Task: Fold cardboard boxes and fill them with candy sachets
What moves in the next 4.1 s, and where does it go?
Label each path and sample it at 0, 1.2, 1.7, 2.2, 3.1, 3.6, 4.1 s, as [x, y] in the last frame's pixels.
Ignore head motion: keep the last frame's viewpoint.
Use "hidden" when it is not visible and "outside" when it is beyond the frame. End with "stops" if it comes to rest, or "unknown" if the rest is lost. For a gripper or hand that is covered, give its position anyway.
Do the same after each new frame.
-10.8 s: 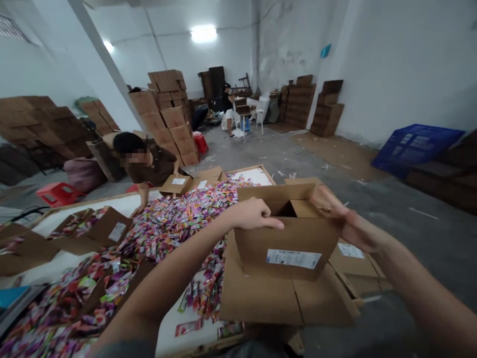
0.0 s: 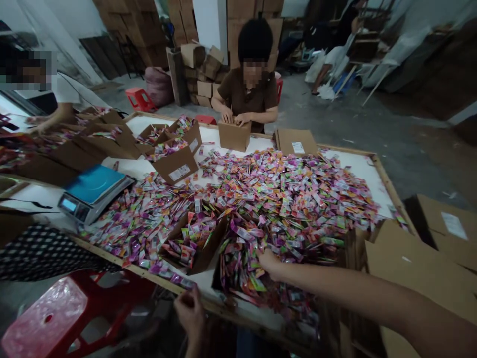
brown cardboard box with white label: [242, 259] hidden [263, 290] [263, 290] [263, 290] [263, 290] hidden
brown cardboard box with white label: [425, 283] [425, 283] [425, 283] outside hidden hidden hidden

